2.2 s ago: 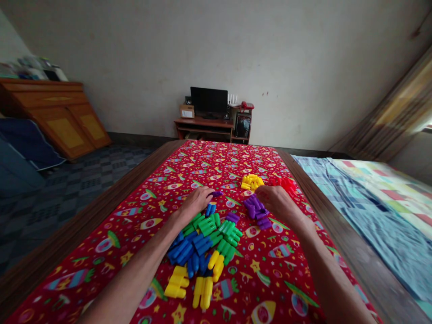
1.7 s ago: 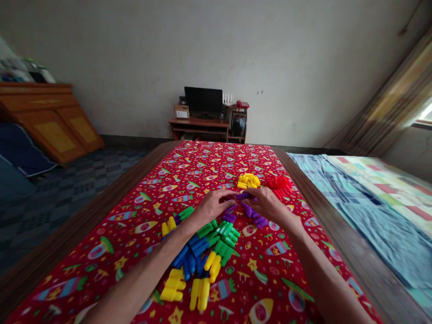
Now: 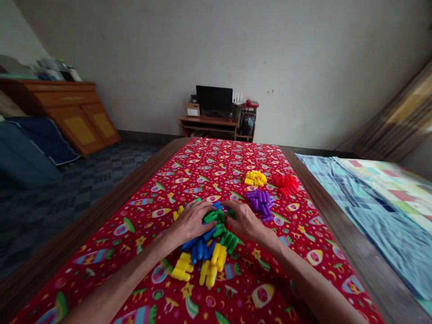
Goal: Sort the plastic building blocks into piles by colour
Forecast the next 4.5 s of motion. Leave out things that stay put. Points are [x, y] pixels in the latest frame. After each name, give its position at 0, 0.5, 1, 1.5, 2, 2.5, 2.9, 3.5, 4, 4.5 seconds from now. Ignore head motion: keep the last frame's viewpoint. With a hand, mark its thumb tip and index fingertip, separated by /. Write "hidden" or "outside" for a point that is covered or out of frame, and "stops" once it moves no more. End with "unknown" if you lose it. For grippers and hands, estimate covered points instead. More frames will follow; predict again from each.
purple block: hidden [257, 184] [252, 194] [252, 194] [252, 194] hidden hidden hidden hidden hidden
yellow block: [219, 257] [219, 257] [219, 257] [219, 257] [210, 222] [199, 218] stops
green block: hidden hidden hidden hidden hidden hidden hidden [230, 226] [237, 211] [230, 214]
left hand: [214, 221]/[216, 211] [216, 220]/[217, 212] [215, 217]/[217, 211] [202, 206]/[204, 195] [206, 207]/[206, 198] [198, 199]/[193, 195] [217, 215]/[220, 203] [224, 228]/[224, 221] [216, 219]/[216, 217] [219, 220]/[221, 216]
right hand: [229, 218]/[219, 207] [254, 189]/[252, 190] [275, 203]/[271, 202] [231, 263]/[227, 221] [210, 233]/[210, 220] [220, 210]/[217, 210] [223, 201]/[223, 207] [228, 236]/[222, 218] [241, 219]/[237, 213] [233, 220]/[230, 212]

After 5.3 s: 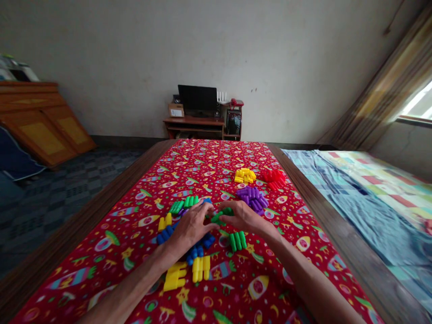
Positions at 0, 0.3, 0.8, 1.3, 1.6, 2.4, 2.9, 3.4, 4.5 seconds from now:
green block: [238, 241] [238, 241] [238, 241] [238, 241] [230, 245] [224, 237] [221, 233] stops
green block: [225, 213] [276, 187] [286, 202] stops
small green block: [216, 219] [205, 210] [207, 220] stops
green block: [191, 202] [191, 202] [191, 202] [191, 202] [189, 204] [195, 202] [211, 202] [213, 204] [292, 200]
green block: [177, 207] [177, 207] [177, 207] [177, 207] hidden hidden hidden [177, 204] [205, 201]
left hand: [216, 221]/[213, 213] [207, 214]/[210, 206] [202, 212]/[202, 207] [198, 216]/[201, 210] [192, 204]/[195, 199] [192, 202]/[192, 190] [193, 210]/[194, 201] [183, 208]/[187, 200] [203, 209]/[205, 197]
right hand: [222, 217]/[218, 213] [272, 187]/[272, 186] [292, 186]/[290, 186] [229, 239]/[221, 232] [234, 245]/[220, 238] [205, 221]/[205, 212] [214, 205]/[218, 208] [216, 207]/[224, 214] [285, 201]/[286, 203]

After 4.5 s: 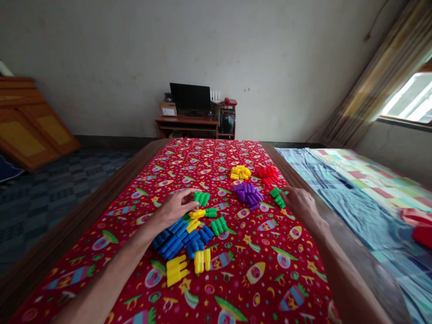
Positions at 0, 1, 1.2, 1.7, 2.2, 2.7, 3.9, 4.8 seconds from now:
yellow block: [197, 214] [197, 214] [197, 214] [197, 214] [197, 214] [197, 214] [197, 214] [215, 212]
green block: [219, 226] [219, 226] [219, 226] [219, 226] [219, 226] [220, 229] [277, 194] hidden
small green block: [211, 212] [211, 212] [211, 212] [211, 212] [211, 212] [211, 212] [211, 212] [240, 208]
green block: [202, 198] [284, 197] [284, 197] [284, 197] hidden hidden hidden hidden
green block: hidden [167, 212] [169, 211] [191, 203] [265, 188] [277, 195] hidden hidden
left hand: [201, 204]/[202, 193] [169, 202]/[171, 197] [169, 211]/[173, 201] [194, 205]/[195, 193] [216, 222]/[222, 213] [219, 240]/[225, 224] [201, 219]/[201, 211] [216, 214]/[214, 214]
right hand: [278, 194]/[279, 197] [293, 194]/[289, 194] [293, 191]/[291, 193] [235, 211]/[230, 205] [262, 191]/[258, 183] [283, 188]/[281, 187] [283, 187]/[281, 184] [238, 212]/[235, 207]

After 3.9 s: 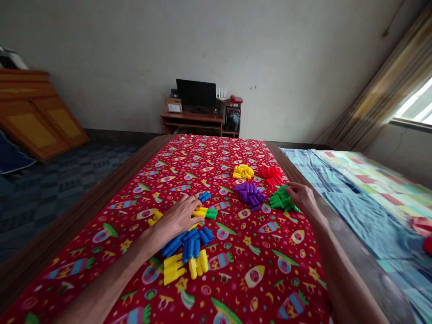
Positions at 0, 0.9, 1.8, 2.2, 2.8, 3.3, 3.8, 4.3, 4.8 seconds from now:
yellow block: [200, 212] [215, 211] [215, 212] [233, 203] hidden hidden hidden hidden hidden
yellow block: [192, 223] [192, 223] [192, 223] [192, 223] [192, 223] [192, 223] [192, 223] [197, 209] [243, 168]
small green block: [211, 213] [241, 209] hidden hidden hidden hidden hidden hidden hidden
blue block: hidden hidden hidden hidden hidden hidden hidden [185, 214] [194, 206]
left hand: [201, 218]/[201, 209] [216, 213]/[215, 213] [214, 211]/[213, 212] [217, 210]/[220, 213] [194, 226]/[192, 220] [188, 225]/[192, 217] [188, 218]/[190, 210] [190, 209]/[192, 203] [197, 207]/[200, 203]
right hand: [287, 189]/[285, 185] [239, 212]/[236, 207] [251, 201]/[246, 197] [232, 205]/[228, 195] [245, 167]/[243, 162] [215, 201]/[214, 207] [210, 211]/[211, 216] [201, 212]/[199, 213] [245, 171]/[244, 170]

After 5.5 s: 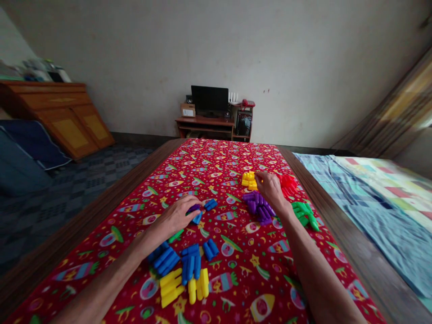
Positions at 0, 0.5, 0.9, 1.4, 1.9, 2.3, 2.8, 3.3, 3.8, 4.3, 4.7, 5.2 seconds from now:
purple block: [193, 209] [190, 209] [204, 211] stops
blue block: [211, 204] [211, 204] [212, 208] [207, 202] [236, 214] [247, 225] [263, 242] hidden hidden hidden hidden hidden
blue block: [197, 218] [191, 213] [191, 209] [195, 208] [228, 224] [260, 258] outside stops
blue block: [191, 266] [191, 266] [191, 266] [191, 266] [191, 266] [191, 266] [196, 253] [267, 252] [279, 255] [289, 258] stops
blue block: hidden hidden hidden hidden hidden hidden hidden [199, 251] [197, 247] [220, 242] [241, 238] [270, 243]
blue block: hidden hidden hidden hidden hidden hidden hidden hidden hidden hidden [184, 256] [236, 257]
left hand: [200, 211]/[203, 206] [196, 215]/[202, 203] [200, 208]/[205, 199] [202, 202]/[203, 192] [201, 208]/[209, 201] [186, 283]/[197, 251] [191, 255]/[204, 245] [187, 260]/[211, 236] [185, 256]/[204, 237] [179, 247]/[192, 227] [188, 258]/[197, 240] [243, 266]/[249, 249]
right hand: [257, 178]/[253, 183] [215, 218]/[205, 213] [214, 213]/[211, 208] [206, 208]/[205, 205] [239, 224]/[233, 212] [276, 251]/[269, 242] [214, 254]/[205, 250] [263, 260]/[253, 242] [277, 259]/[269, 256] [188, 256]/[184, 249] [235, 243]/[234, 243] [286, 218]/[280, 212]

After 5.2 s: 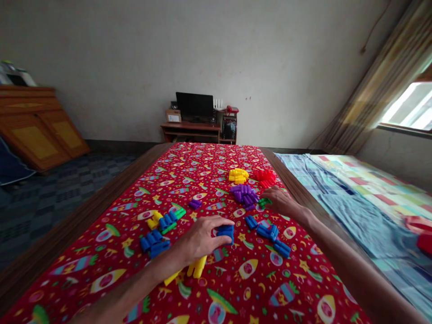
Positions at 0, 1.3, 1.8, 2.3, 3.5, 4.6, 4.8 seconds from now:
blue block: [225, 233] [249, 233] [252, 231] [261, 231] hidden hidden hidden
small blue block: hidden hidden hidden hidden [199, 256] [291, 253] [291, 253]
blue block: [167, 220] [167, 220] [167, 220] [167, 220] [167, 224] [253, 227] [253, 227]
left hand: [230, 238]/[235, 226] [243, 240]/[251, 221] [251, 240]/[255, 215] [252, 234]/[264, 223] [171, 225]/[173, 221] [238, 224]/[245, 217] [191, 231]/[197, 225]
right hand: [266, 203]/[261, 200] [285, 209]/[288, 215] [282, 251]/[273, 226] [273, 229]/[263, 217] [199, 244]/[197, 249] [278, 216]/[273, 215] [281, 224]/[276, 221]

